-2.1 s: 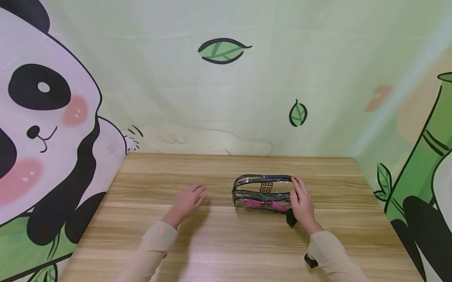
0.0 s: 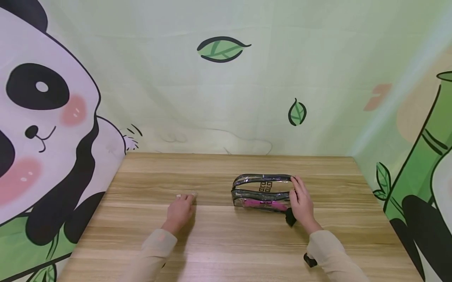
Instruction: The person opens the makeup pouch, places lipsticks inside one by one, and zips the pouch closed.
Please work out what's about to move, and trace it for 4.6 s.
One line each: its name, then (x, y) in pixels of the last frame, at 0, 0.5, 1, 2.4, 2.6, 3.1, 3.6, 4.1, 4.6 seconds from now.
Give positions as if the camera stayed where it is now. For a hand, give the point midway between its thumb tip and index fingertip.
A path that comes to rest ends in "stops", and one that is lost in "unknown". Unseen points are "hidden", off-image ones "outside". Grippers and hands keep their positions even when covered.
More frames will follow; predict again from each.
gold lipstick tube with clear cap: (192, 198) (193, 197) (196, 198) (199, 188) (200, 186) (206, 182) (214, 177) (226, 177) (239, 180)
left hand: (193, 197) (194, 197) (193, 198) (194, 189) (195, 188) (201, 183) (208, 179) (218, 178) (228, 180)

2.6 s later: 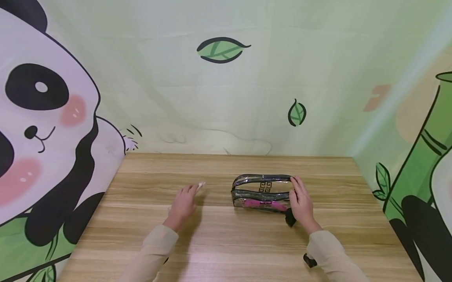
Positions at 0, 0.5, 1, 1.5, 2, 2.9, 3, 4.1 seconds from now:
gold lipstick tube with clear cap: (200, 186) (206, 182) (214, 177) (226, 177) (239, 180) (248, 183) (249, 184) hidden
left hand: (195, 189) (200, 184) (207, 179) (218, 179) (228, 180) (235, 183) (236, 183) (239, 184)

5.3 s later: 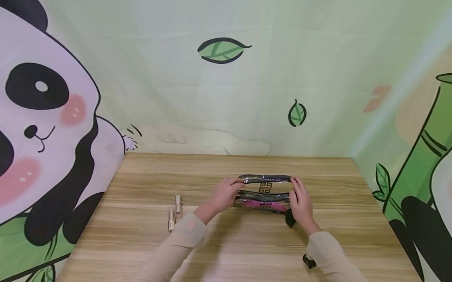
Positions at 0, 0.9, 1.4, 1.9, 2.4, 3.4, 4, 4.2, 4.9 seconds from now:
rose-gold lipstick tube with clear cap: (179, 206) (179, 206) hidden hidden hidden (188, 208) (189, 208) (189, 208) (193, 203)
left hand: (237, 184) (221, 187) (200, 188) (189, 190) (185, 195) (185, 199) (185, 203) (185, 203) (189, 199)

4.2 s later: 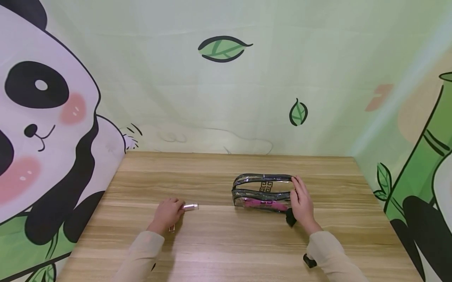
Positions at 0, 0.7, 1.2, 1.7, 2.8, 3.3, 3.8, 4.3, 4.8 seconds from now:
rose-gold lipstick tube with clear cap: (189, 207) (193, 203) (198, 198) (206, 192) (232, 185) (242, 184) (251, 184) (257, 185) (260, 185)
left hand: (185, 202) (189, 198) (194, 194) (201, 189) (225, 184) (233, 182) (240, 181) (245, 181) (248, 180)

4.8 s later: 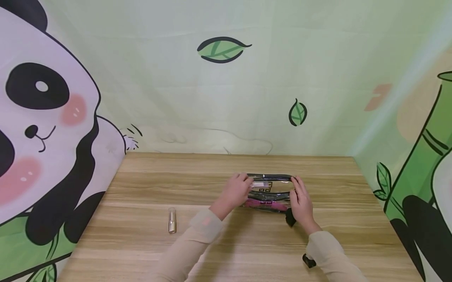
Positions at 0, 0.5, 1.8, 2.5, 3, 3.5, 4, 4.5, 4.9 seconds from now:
left hand: (248, 180) (248, 182) (249, 183) (246, 183) (237, 185) (224, 186) (210, 189) (199, 195) (190, 201)

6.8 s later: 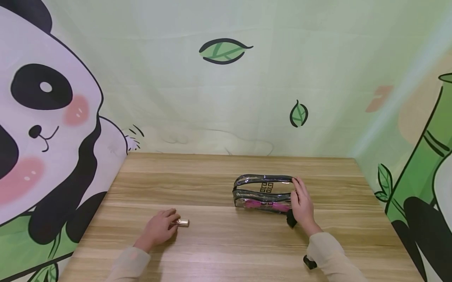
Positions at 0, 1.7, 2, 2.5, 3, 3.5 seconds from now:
gold lipstick tube with clear cap: (181, 222) (188, 215) (192, 211) (199, 203) (208, 196) (219, 189)
left hand: (180, 215) (184, 209) (188, 205) (195, 199) (204, 193) (214, 187)

